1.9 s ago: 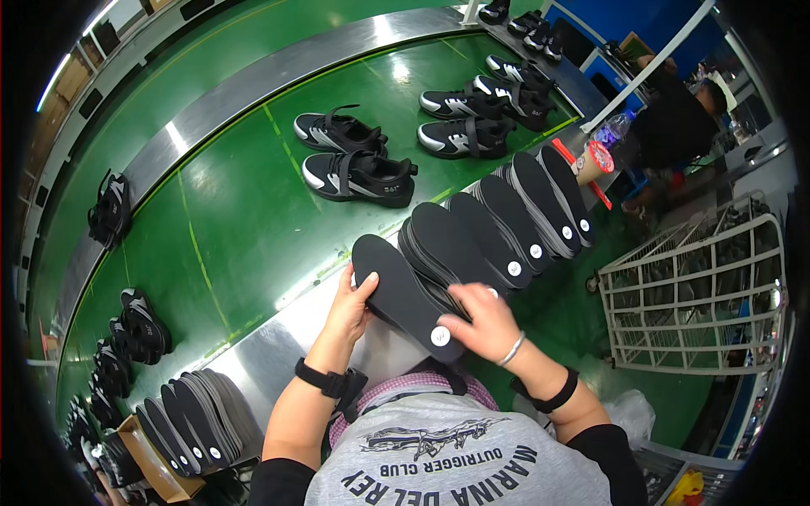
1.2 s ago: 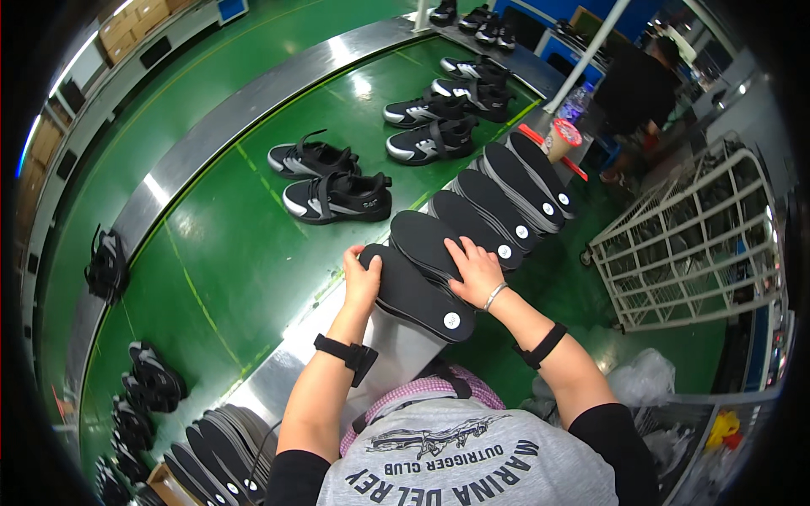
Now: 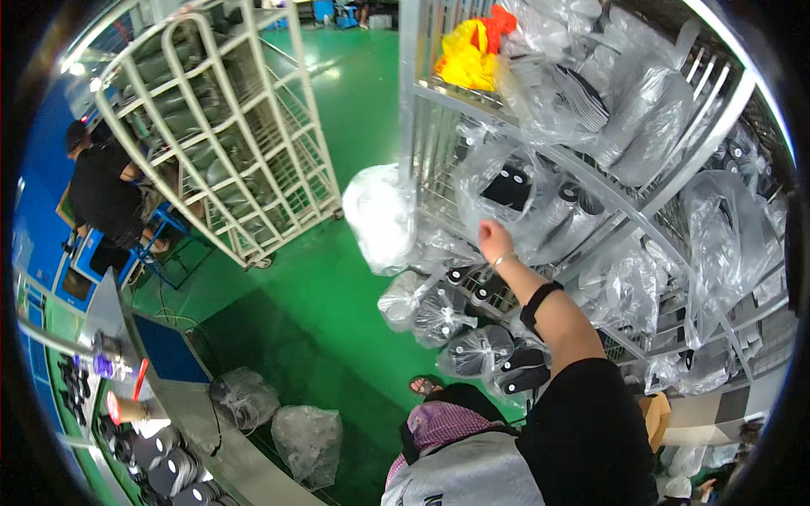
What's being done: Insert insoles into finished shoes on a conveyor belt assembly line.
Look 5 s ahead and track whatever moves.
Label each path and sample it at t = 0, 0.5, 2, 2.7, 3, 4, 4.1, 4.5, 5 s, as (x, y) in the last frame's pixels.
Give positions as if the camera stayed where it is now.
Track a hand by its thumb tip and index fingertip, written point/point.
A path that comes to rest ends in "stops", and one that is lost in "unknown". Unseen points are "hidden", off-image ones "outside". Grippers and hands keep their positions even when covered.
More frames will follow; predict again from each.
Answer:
small bunch of black insoles: (509, 186) (510, 194) outside outside outside outside outside hidden hidden
left hand: (279, 484)/(261, 486) (291, 455)/(266, 462) outside outside outside outside outside outside outside
right hand: (481, 229)/(480, 226) (503, 204)/(518, 209) outside outside outside outside outside outside outside

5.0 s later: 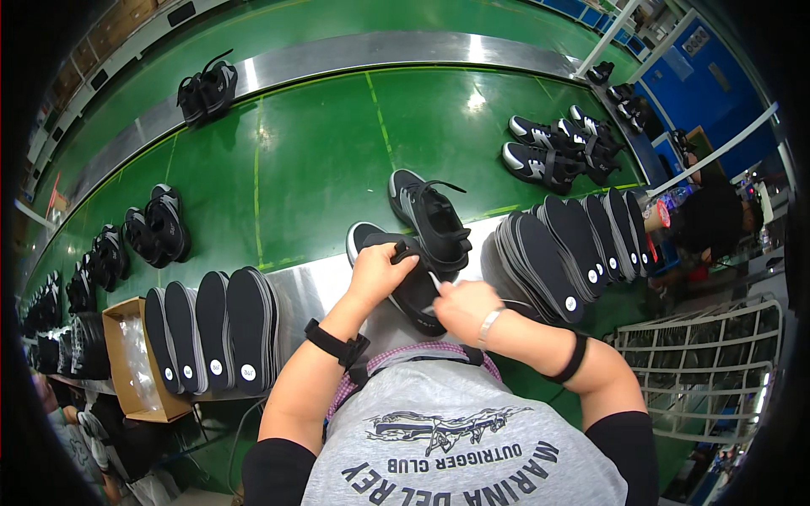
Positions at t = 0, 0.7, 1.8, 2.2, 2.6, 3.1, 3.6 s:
black and silver sneaker: (397, 278) (397, 274) (406, 280) (384, 277) (346, 264) stops
black and silver sneaker: (429, 220) (429, 220) (429, 220) (429, 220) (429, 220) (436, 229) (456, 246)
black insole with sticker: (425, 291) hidden (421, 308) (383, 298) (363, 296) (327, 292) (327, 292)
small clear plastic film: hidden hidden hidden (406, 270) (408, 291) hidden hidden
left hand: (411, 258)/(405, 258) (401, 248)/(402, 249) (405, 253)/(405, 252) (375, 244)/(375, 239) (390, 303)/(392, 294) (184, 292)/(174, 285) (370, 311)/(366, 298)
right hand: (448, 313)/(451, 310) (425, 303)/(425, 298) (411, 294)/(414, 295) (422, 274)/(420, 287) (428, 277)/(431, 278) (451, 281)/(463, 272) (581, 245)/(591, 235)

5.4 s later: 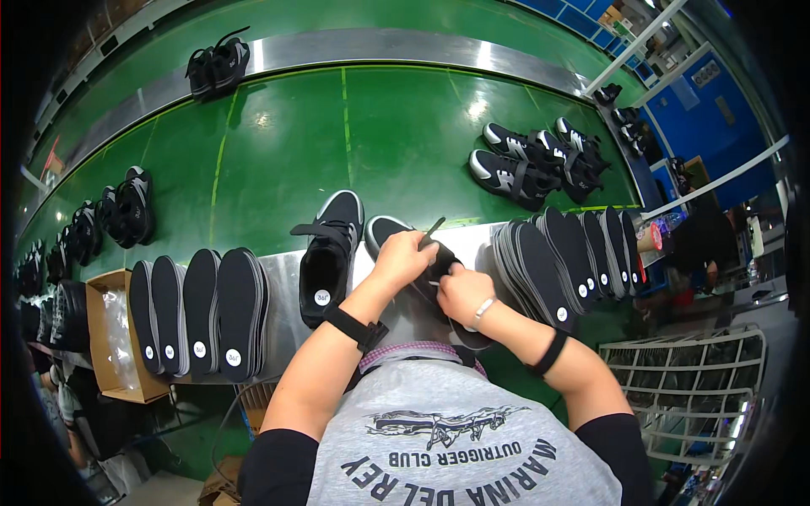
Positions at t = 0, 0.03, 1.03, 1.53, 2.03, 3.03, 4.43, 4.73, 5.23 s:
black and silver sneaker: (418, 262) (417, 261) (416, 267) (411, 274) (409, 282) (233, 185) stops
black and silver sneaker: (509, 178) (509, 178) (509, 178) (509, 178) (509, 178) (509, 178) (509, 178) (457, 173) (407, 172)
black and silver sneaker: (519, 147) (519, 147) (519, 147) (519, 147) (519, 147) (519, 147) (519, 147) (471, 136) (443, 150)
black insole with sticker: (449, 304) (448, 300) hidden hidden hidden (410, 300) hidden hidden hidden
left hand: (428, 248)/(424, 249) (430, 246)/(425, 247) (444, 232)/(438, 226) (445, 233)/(438, 230) (451, 240)/(445, 237) (376, 319)/(374, 317) (322, 231)/(311, 201) (359, 295)/(343, 273) (421, 261)/(385, 217)
right hand: (446, 291)/(451, 293) (442, 287)/(447, 289) (460, 277)/(451, 274) (469, 308)/(458, 285) (451, 253)/(443, 249) (417, 343)/(416, 332) (528, 190)/(530, 184) (511, 177)/(508, 168) (476, 179)/(477, 172)

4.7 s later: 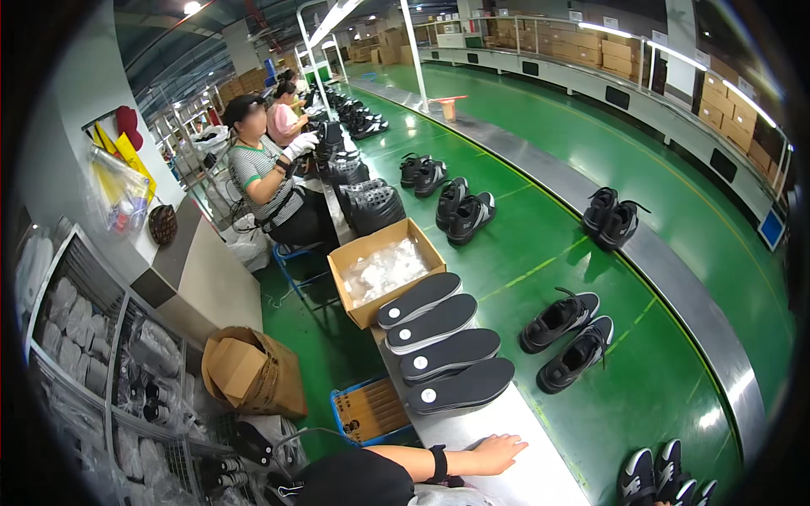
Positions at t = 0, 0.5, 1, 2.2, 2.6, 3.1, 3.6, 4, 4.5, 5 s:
black and silver sneaker: (637, 478) (625, 453) (522, 453) (527, 425) stops
black and silver sneaker: (668, 468) (652, 465) (542, 484) (528, 480) (530, 478) (529, 470) (531, 475) (531, 477) (548, 469) (533, 480)
black insole with sticker: hidden hidden hidden (459, 371) (459, 371) (459, 371) (459, 371) (471, 364) (563, 502) outside
small clear plastic film: hidden hidden hidden hidden (539, 476) (513, 500) hidden hidden hidden hidden
left hand: (510, 462)/(525, 443) (558, 496)/(584, 453) (505, 460)/(509, 457) (544, 469)/(545, 467) (549, 465)/(547, 463) (510, 496)/(521, 488) (422, 285)/(410, 259) (461, 378)/(462, 333) outside/(546, 500) (542, 488)/(549, 474)
right hand: outside/(656, 502) (637, 491)/(644, 487) outside (542, 478)/(547, 476) (529, 484)/(534, 483) outside (524, 496)/(543, 493) (526, 500)/(543, 497) (537, 503)/outside outside

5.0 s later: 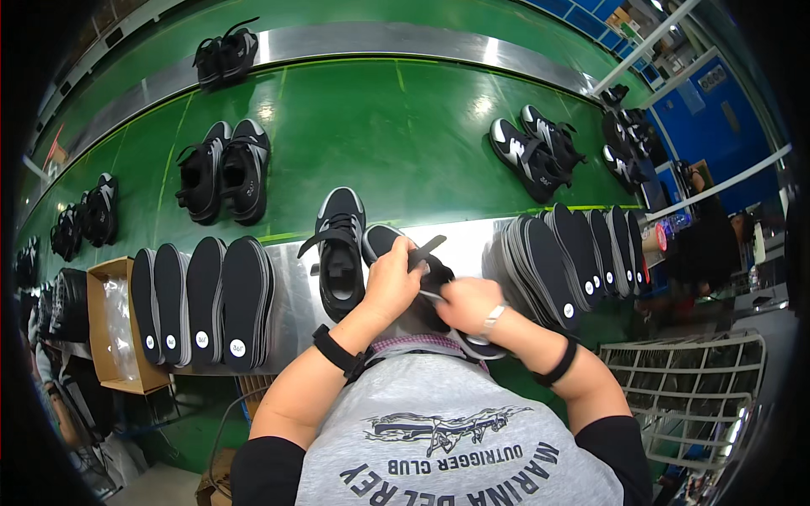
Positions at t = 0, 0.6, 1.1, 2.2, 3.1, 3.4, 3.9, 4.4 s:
black and silver sneaker: (339, 250) (339, 250) (339, 250) (339, 250) (339, 250) (339, 250) (342, 250) (375, 264)
black and silver sneaker: (408, 272) (413, 270) (411, 271) (446, 268) (447, 266) (438, 268) (460, 253) (460, 253)
black insole with sticker: (451, 316) (439, 285) hidden hidden hidden hidden hidden hidden
black insole with sticker: (205, 299) (205, 299) (205, 299) (205, 299) (208, 287) (196, 253) (429, 260) (405, 289)
left hand: (423, 265)/(409, 251) (422, 260)/(407, 249) (424, 260)/(409, 249) (294, 264)/(281, 248) (221, 328)/(195, 319) (222, 303)/(193, 289) (350, 281)/(342, 257) (385, 245)/(378, 242)
right hand: (442, 303)/(452, 304) (458, 313)/(462, 311) (443, 296)/(440, 297) (470, 317)/(474, 300) (467, 305)/(468, 291) (447, 301)/(452, 295) (435, 289)/(447, 283) (447, 306)/(445, 306)

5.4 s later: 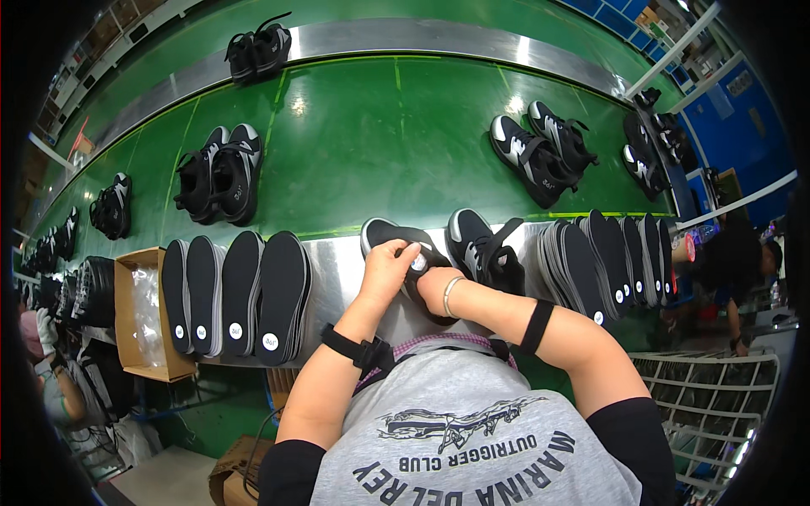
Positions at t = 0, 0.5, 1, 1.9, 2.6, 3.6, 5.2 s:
black and silver sneaker: (408, 266) (413, 266) (418, 268) (409, 269) (377, 255) (296, 169) (296, 169)
black and silver sneaker: (485, 256) (485, 256) (485, 256) (485, 256) (442, 264) (347, 148) (347, 148)
black and silver sneaker: (530, 159) (530, 159) (530, 159) (530, 159) (530, 159) (511, 148) (395, 232)
black and silver sneaker: (561, 137) (561, 137) (561, 137) (561, 137) (561, 137) (549, 132) (491, 258)
black insole with sticker: hidden hidden hidden hidden (428, 295) (357, 165) hidden
left hand: (417, 246)/(413, 251) (419, 244)/(414, 247) (420, 244)/(419, 250) (234, 252)/(237, 249) (415, 277)/(398, 244) (406, 298)/(377, 263) (464, 260)/(459, 245)
right hand: (434, 297)/(432, 294) (450, 308)/(453, 303) (430, 284)/(428, 285) (529, 266)/(527, 259) (449, 307)/(451, 286) (536, 189)/(543, 174) (481, 275)/(479, 256)

